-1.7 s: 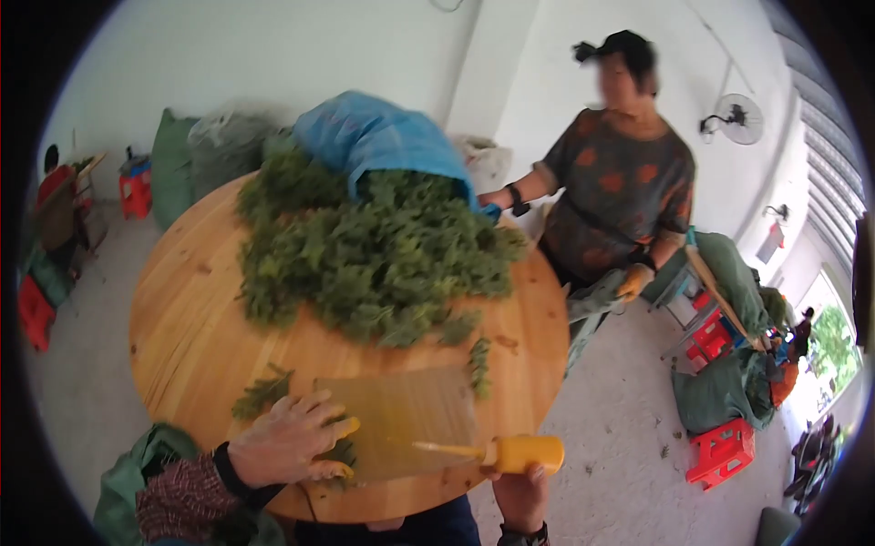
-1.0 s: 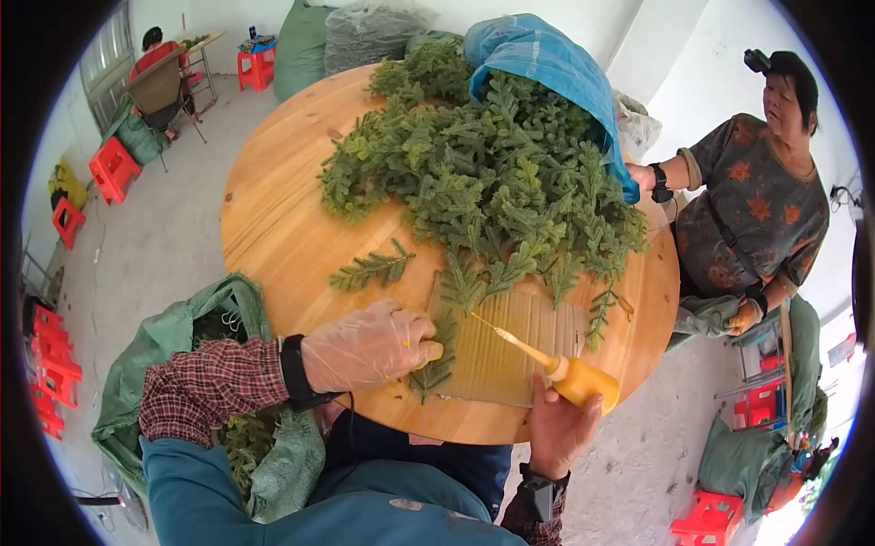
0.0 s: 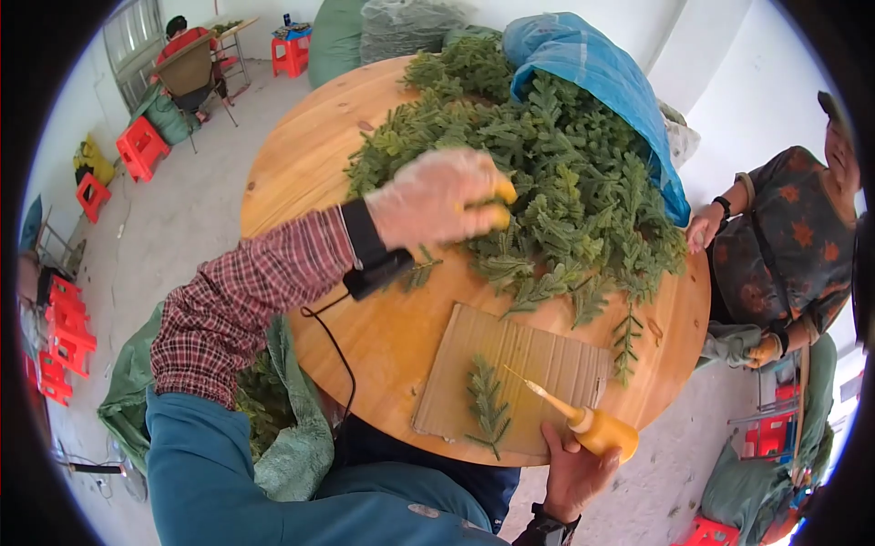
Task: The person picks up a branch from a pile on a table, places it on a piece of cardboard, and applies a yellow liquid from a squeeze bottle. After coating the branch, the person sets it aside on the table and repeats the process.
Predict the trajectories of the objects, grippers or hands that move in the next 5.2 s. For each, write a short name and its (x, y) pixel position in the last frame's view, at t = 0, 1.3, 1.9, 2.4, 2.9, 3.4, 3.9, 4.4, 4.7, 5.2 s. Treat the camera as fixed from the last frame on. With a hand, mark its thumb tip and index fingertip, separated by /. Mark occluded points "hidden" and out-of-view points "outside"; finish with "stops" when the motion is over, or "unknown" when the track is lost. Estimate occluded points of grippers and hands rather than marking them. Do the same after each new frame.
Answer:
yellow squeeze bottle: (603, 434) (624, 451) (580, 472) (567, 462) (569, 480) (585, 510) (610, 521) (644, 482) (633, 464) (632, 457)
green fir sprig: (487, 403) (488, 399) (487, 381) (489, 381) (489, 382) (489, 381) (492, 377) (463, 340) (369, 309) (369, 309)
left hand: (493, 227)/(508, 203) (456, 378)/(485, 360) (444, 407)/(472, 375) (448, 409)/(472, 377) (446, 410)/(472, 378) (446, 413)/(472, 379) (446, 400)/(477, 366) (412, 362)/(425, 335) (340, 217)/(328, 204) (348, 136)/(346, 140)
right hand: (622, 454)/(605, 417) (637, 476)/(629, 432) (553, 493)/(599, 449) (523, 477)/(594, 441) (519, 495)/(598, 458) (540, 528)/(616, 482) (575, 542)/(640, 490) (638, 511)/(655, 459) (622, 489)/(641, 448) (616, 477)/(646, 445)

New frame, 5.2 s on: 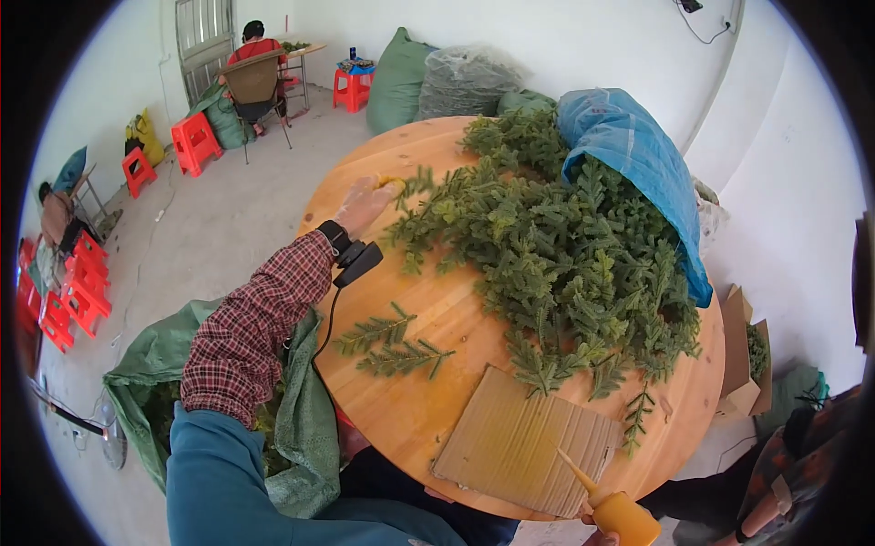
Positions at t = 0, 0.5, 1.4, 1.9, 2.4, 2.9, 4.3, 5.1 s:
yellow squeeze bottle: (625, 520) outside (599, 538) (632, 534) (592, 533) (574, 519) (584, 534) outside
green fir sprig: (414, 186) (521, 398) (513, 436) stops
left hand: (402, 191)/(400, 193) (478, 372)/(509, 352) (470, 470)/(501, 449) (477, 472)/(514, 460) (481, 477)/(504, 460) stops
right hand: (607, 537)/(640, 511) outside/(656, 532) outside/(631, 515) outside/(652, 518) outside/(616, 512) (534, 530)/(603, 503) (533, 541)/(610, 515) outside/(622, 536)

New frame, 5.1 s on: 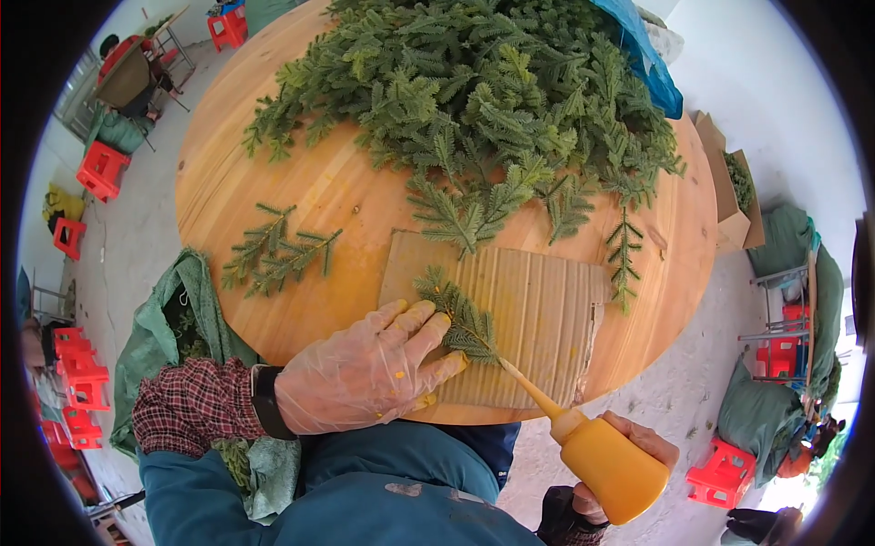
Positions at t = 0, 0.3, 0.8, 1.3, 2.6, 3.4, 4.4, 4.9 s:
yellow squeeze bottle: (610, 467) (617, 474) (654, 465) (661, 422) (670, 461) (647, 440) (573, 442) (567, 441)
green fir sprig: (457, 317) (457, 318) (483, 347) (289, 249) (271, 237) stops
green fir sprig: hidden hidden hidden hidden (452, 318) (452, 318) (478, 300) (481, 300)
right hand: (575, 491)/(638, 428) (583, 505)/(640, 433) (624, 495)/(672, 428) (649, 466)/(686, 406) (660, 492)/(691, 430) (633, 475)/(671, 404) (512, 474)/(606, 409) (498, 458)/(602, 417)

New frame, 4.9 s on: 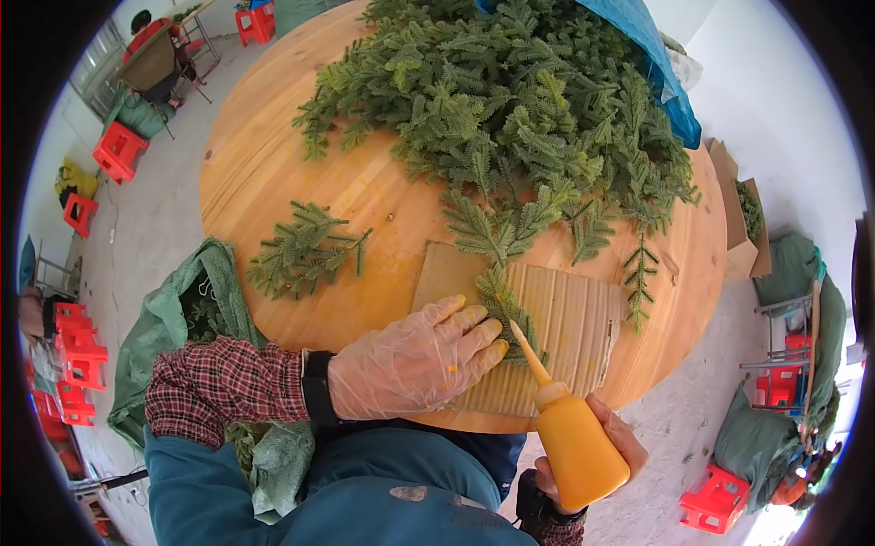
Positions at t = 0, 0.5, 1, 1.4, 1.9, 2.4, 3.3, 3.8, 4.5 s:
yellow squeeze bottle: (580, 449) (590, 482) (603, 498) (642, 505) (669, 462) (662, 448) (678, 485) (661, 467) (624, 456)
green fir sprig: (506, 313) (508, 312) (510, 318) (521, 344) (403, 242) (321, 230) stops
green fir sprig: hidden hidden hidden hidden hidden hidden (503, 252) (503, 308) (490, 321)
left hand: (465, 372)/(492, 341) (459, 374)/(493, 342) (461, 377)/(494, 341) (467, 348)/(509, 315) (355, 269)/(380, 221) (311, 151)/(296, 152) (426, 224)/(451, 198) (439, 325)/(465, 291) (421, 344)/(447, 318)
right hand: (514, 464)/(613, 428) (525, 495)/(622, 459) (552, 509)/(636, 468) (607, 529)/(665, 473) (647, 505)/(687, 444) (654, 476)/(689, 418) (662, 510)/(694, 457) (653, 497)/(685, 439) (604, 488)/(655, 416)

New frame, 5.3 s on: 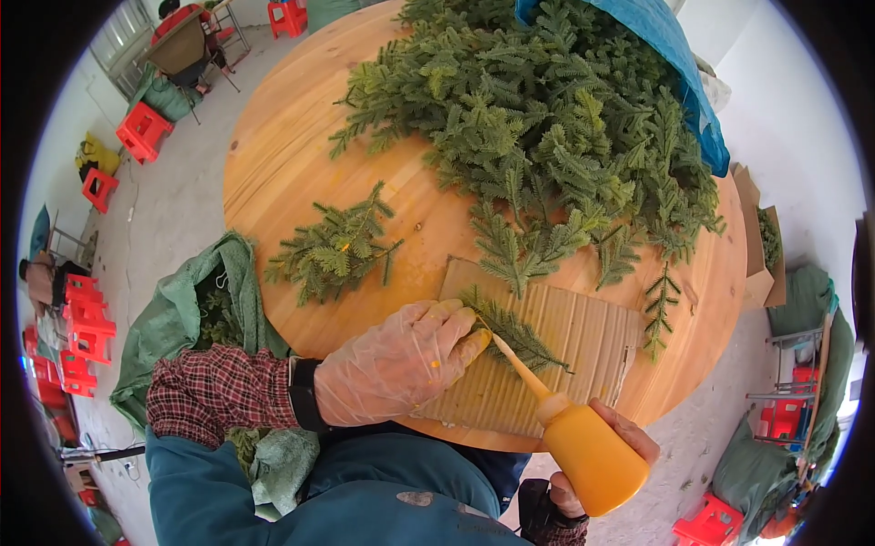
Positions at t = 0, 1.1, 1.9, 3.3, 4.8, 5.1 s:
yellow squeeze bottle: (592, 456) (617, 484) (671, 460) (674, 382) stops
green fir sprig: (513, 332) (511, 336) (528, 344) (592, 369) hidden (302, 204)
left hand: (446, 365)/(474, 332) (439, 371)/(474, 330) (448, 366)/(488, 327) (549, 364)/(588, 340) (339, 234)/(334, 202) (302, 176)/(308, 160)
right hand: (535, 477)/(625, 423) (580, 502)/(647, 453) (675, 489)/(675, 441) (618, 424)/(610, 389) (728, 495)/(718, 502) (688, 405)/(698, 390)

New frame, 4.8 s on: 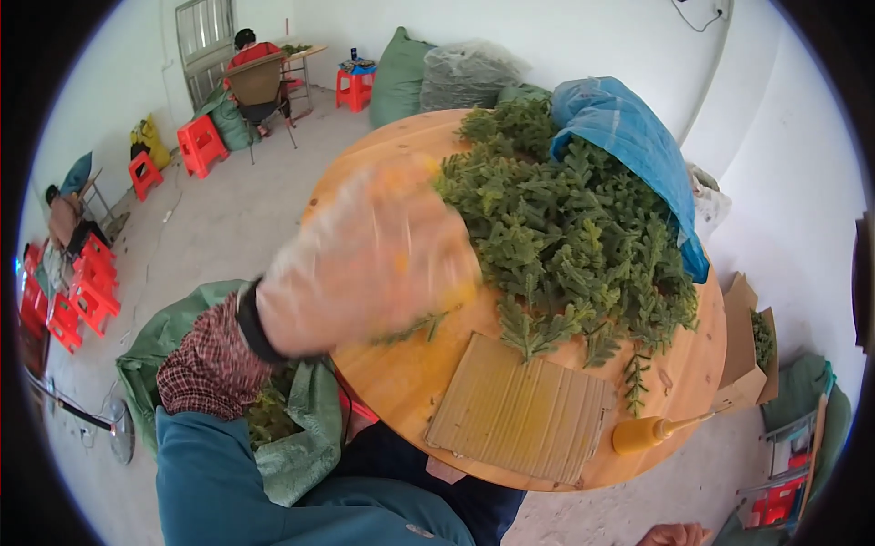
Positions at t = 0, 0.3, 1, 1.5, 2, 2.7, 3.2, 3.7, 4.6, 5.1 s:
yellow squeeze bottle: (641, 434) (641, 434) (653, 453) (630, 484) (632, 489) (573, 456) (570, 451) (569, 448) (583, 477) (598, 505)
green fir sprig: (518, 328) (518, 328) (520, 325) (487, 381) (486, 387) (492, 389) stops
left hand: (421, 287)/(425, 267) (365, 248)/(370, 237) (498, 344)/(516, 327) (461, 433)/(486, 410) (453, 415)/(484, 396) (456, 419)/(489, 404) stops
right hand: (707, 535)/(697, 540) (657, 457)/(668, 448) (636, 468)/(663, 447) (650, 510)/(641, 474) (640, 522)/(651, 484) (561, 492)/(609, 463) (557, 491)/(607, 457) (556, 489)/(606, 455) (562, 517)/(621, 487) (580, 542)/(634, 508)

